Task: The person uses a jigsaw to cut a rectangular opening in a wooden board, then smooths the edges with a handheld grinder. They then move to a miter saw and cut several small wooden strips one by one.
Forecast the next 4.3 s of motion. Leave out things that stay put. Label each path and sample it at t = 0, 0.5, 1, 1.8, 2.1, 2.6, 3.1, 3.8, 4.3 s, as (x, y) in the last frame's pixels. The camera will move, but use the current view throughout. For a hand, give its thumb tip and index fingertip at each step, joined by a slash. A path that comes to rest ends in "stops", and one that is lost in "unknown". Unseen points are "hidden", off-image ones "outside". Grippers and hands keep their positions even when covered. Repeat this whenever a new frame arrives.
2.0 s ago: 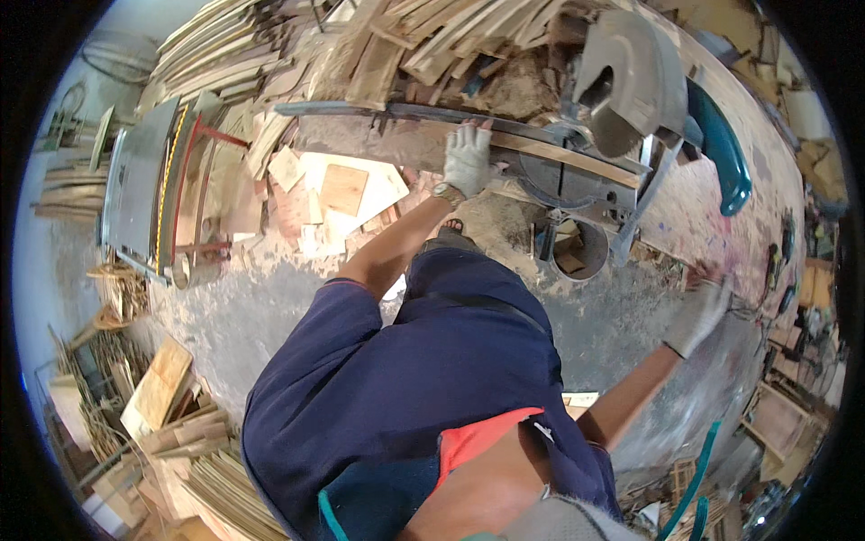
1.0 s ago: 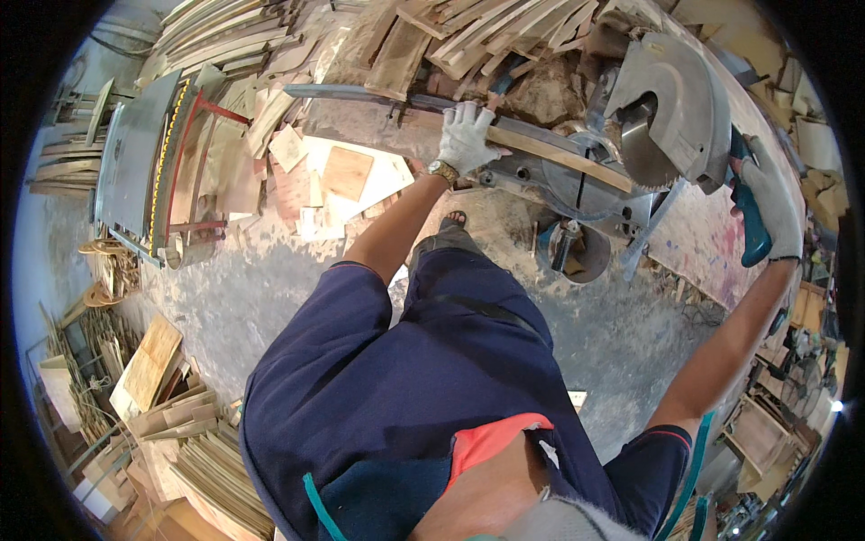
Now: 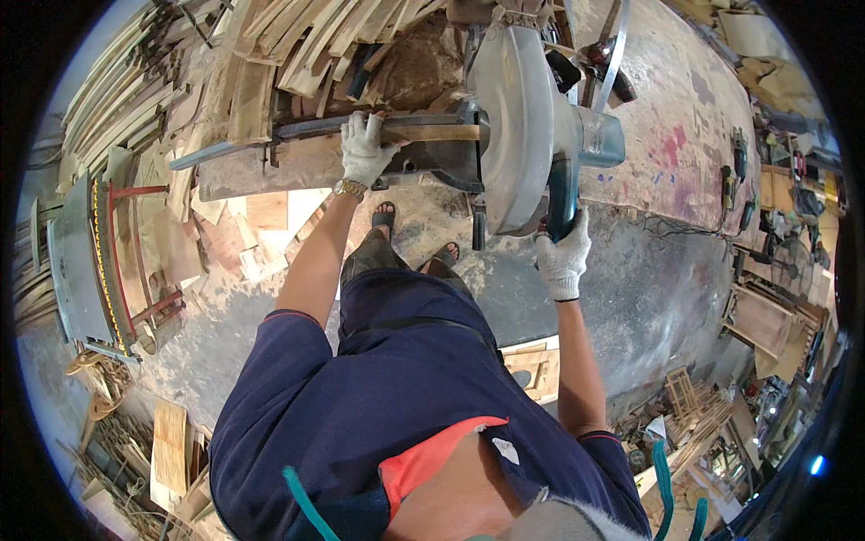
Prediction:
miter saw head with teal handle: (535, 135) (528, 136) (565, 67) (576, 62) stops
light wooden strip: (412, 133) (415, 132) (394, 150) (418, 222) (530, 249) (565, 256) (663, 152) stops
light wooden strip: hidden hidden hidden hidden hidden hidden hidden outside (299, 66)
short wooden offcut: hidden hidden (524, 157) (477, 203) (524, 233) hidden hidden hidden hidden
left hand: (404, 143)/(380, 114) (402, 139)/(381, 110) (375, 164)/(361, 139) (375, 250)/(371, 233) (475, 255)/(477, 236) (521, 260)/(517, 240) (341, 167)/(334, 164) (285, 43)/(273, 49) (238, 160)/(251, 163)
right hand: (544, 234)/(568, 201) (534, 227)/(561, 195) (643, 102)/(629, 96) (498, 224)/(501, 207) (499, 267)/(512, 254) (521, 266)/(522, 258) (624, 198)/(622, 191) (477, 232)/(476, 226) (391, 213)/(393, 200)

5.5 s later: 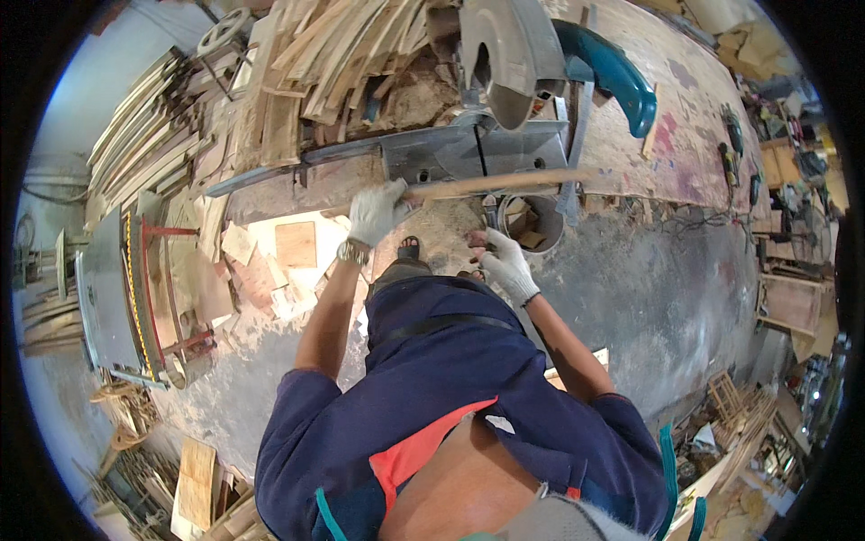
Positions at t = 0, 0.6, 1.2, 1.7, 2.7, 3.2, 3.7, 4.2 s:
miter saw head with teal handle: (538, 57) (538, 57) (528, 50) (528, 122) (533, 61) (536, 52) stops
light wooden strip: (473, 185) (419, 143) (428, 141) (409, 149) (402, 189) (376, 234) (475, 229) (534, 248)
short wooden offcut: hidden hidden hidden hidden (520, 147) (496, 155) (542, 232) hidden
left hand: (415, 202)/(397, 197) (382, 153)/(367, 148) (399, 151)/(389, 130) (389, 155)/(382, 135) (378, 208)/(369, 207) (354, 278)/(349, 284) (431, 256)/(419, 256) (469, 252)/(466, 232)
right hand: (477, 246)/(473, 233) (678, 121)/(674, 97) (602, 67)/(596, 36) (565, 201)/(579, 173) (602, 74)/(590, 64) (514, 179)/(515, 162) (537, 268)/(535, 263) (558, 247)/(550, 246)

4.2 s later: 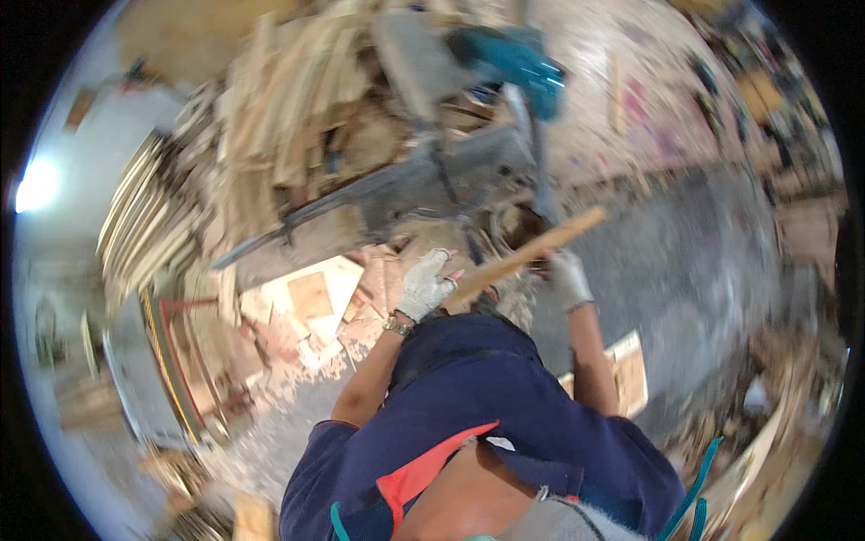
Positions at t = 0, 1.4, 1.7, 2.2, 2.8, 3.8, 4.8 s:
miter saw head with teal handle: (453, 65) (453, 65) (453, 65) (453, 65) (453, 65) (476, 131) (450, 65)
light wooden strip: (524, 254) (654, 117) stops
light wooden strip: hidden (280, 65) (261, 108) (249, 183) (428, 183) (380, 187) (396, 211)
left hand: (457, 274)/(451, 256) (259, 108)/(270, 106) (259, 129)/(277, 118) (258, 195)/(267, 190) (384, 210)/(371, 207) (345, 210)/(337, 204) (366, 246)/(355, 248)
right hand: (548, 248)/(541, 249) (561, 278)/(560, 275) (566, 254)/(564, 251) (527, 236)/(524, 235) (617, 194)/(608, 194) (529, 204)/(535, 169) (527, 43)/(513, 58)

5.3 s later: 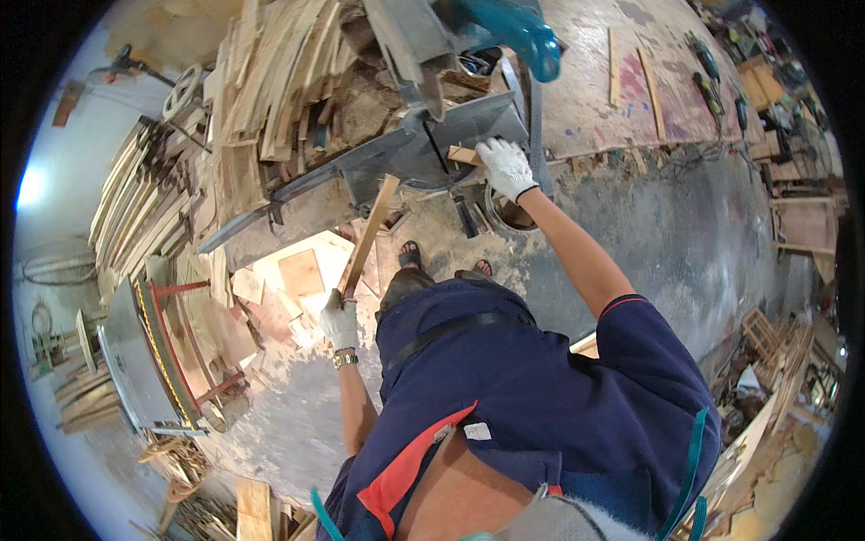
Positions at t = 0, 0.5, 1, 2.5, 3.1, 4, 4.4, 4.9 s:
light wooden strip: (368, 239) (473, 239) (691, 208) (667, 99) stops
pale wooden strip: hidden hidden hidden (342, 132) (392, 175) (523, 205) (408, 146) (374, 155)
left hand: (348, 292)/(342, 295) (421, 262)/(405, 264) (421, 233)/(410, 230) (369, 198)/(368, 186) (387, 225)/(394, 217) (427, 228)/(421, 215) (366, 174)/(357, 167) (344, 174)/(332, 173)
right hand: (487, 166)/(484, 153) (525, 249)/(525, 244) (731, 220)/(732, 213) (466, 234)/(466, 231) (434, 212)/(413, 221) (463, 257)/(463, 248) (616, 109)/(602, 90) (500, 23)/(493, 6)

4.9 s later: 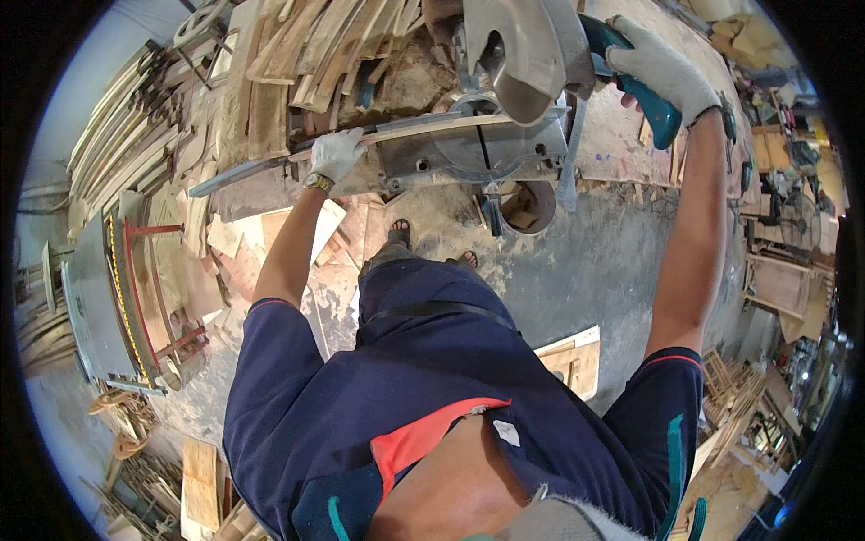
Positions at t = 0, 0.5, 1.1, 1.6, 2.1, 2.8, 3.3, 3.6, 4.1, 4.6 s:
miter saw head with teal handle: (547, 54) (517, 112) (544, 83) (541, 43) stops
pale wooden strip: (406, 130) (396, 133) (400, 138) (389, 229) (395, 236) (523, 234) (591, 214) (663, 153) (668, 124) (668, 124)
left hand: (369, 143)/(355, 139) (348, 152)/(337, 141) (360, 152)/(354, 145) (375, 258)/(366, 259) (384, 265)/(375, 272) (459, 249)/(442, 244) (443, 237)/(429, 219) (394, 238)/(380, 230) (351, 102)/(332, 99) (342, 64)/(328, 62)
right hand: (609, 59)/(600, 37) (548, 194)/(564, 166) (574, 146)/(586, 136) (551, 111)/(547, 94) (537, 160)/(537, 141) (527, 264)/(525, 254) (600, 197)/(592, 203) (666, 171)/(661, 169) (536, 245)/(531, 247) (523, 256)/(520, 255)

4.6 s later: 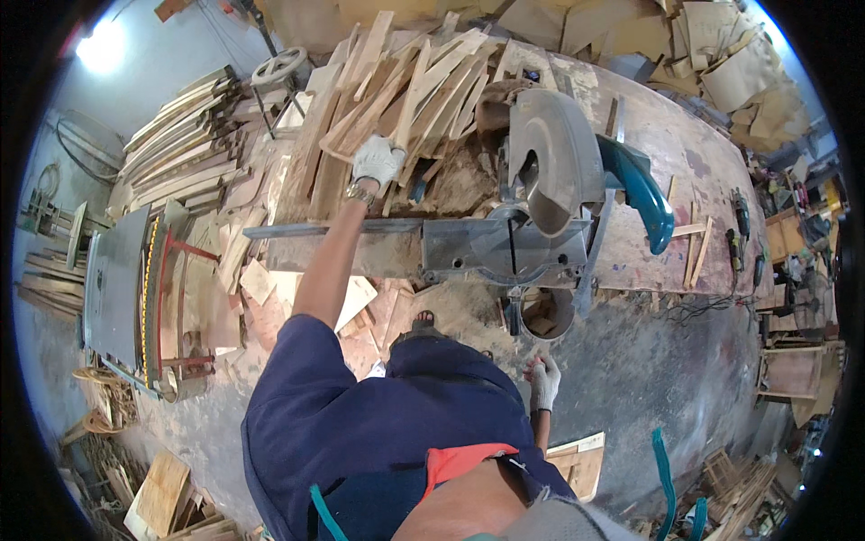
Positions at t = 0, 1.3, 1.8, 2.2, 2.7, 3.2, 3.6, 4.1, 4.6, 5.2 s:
miter saw head with teal handle: (576, 162) (576, 162) (576, 162) (576, 162) (576, 162) (576, 162) (575, 166) (558, 214) (530, 235) (565, 152)
pale wooden strip: (408, 115) (405, 253) (413, 243) (496, 305) (514, 268) (458, 231) (459, 227) (445, 229) (434, 229) (438, 246)
left hand: (402, 155)/(391, 150) (404, 310)/(407, 310) (408, 338)/(404, 337) (457, 334)/(443, 324) (469, 271)/(456, 261) (427, 242)/(413, 236) (439, 231)/(430, 211) (429, 237)/(421, 215) (405, 237)/(402, 210) (411, 262)/(390, 227)
right hand: (537, 356)/(534, 355) (502, 310)/(502, 314) (486, 304)/(486, 305) (495, 316)/(492, 315) (545, 339)/(541, 337) (700, 220)/(697, 194) (636, 187)/(631, 164) (592, 288)/(600, 273) (544, 314)/(565, 287) (628, 173)/(623, 166)

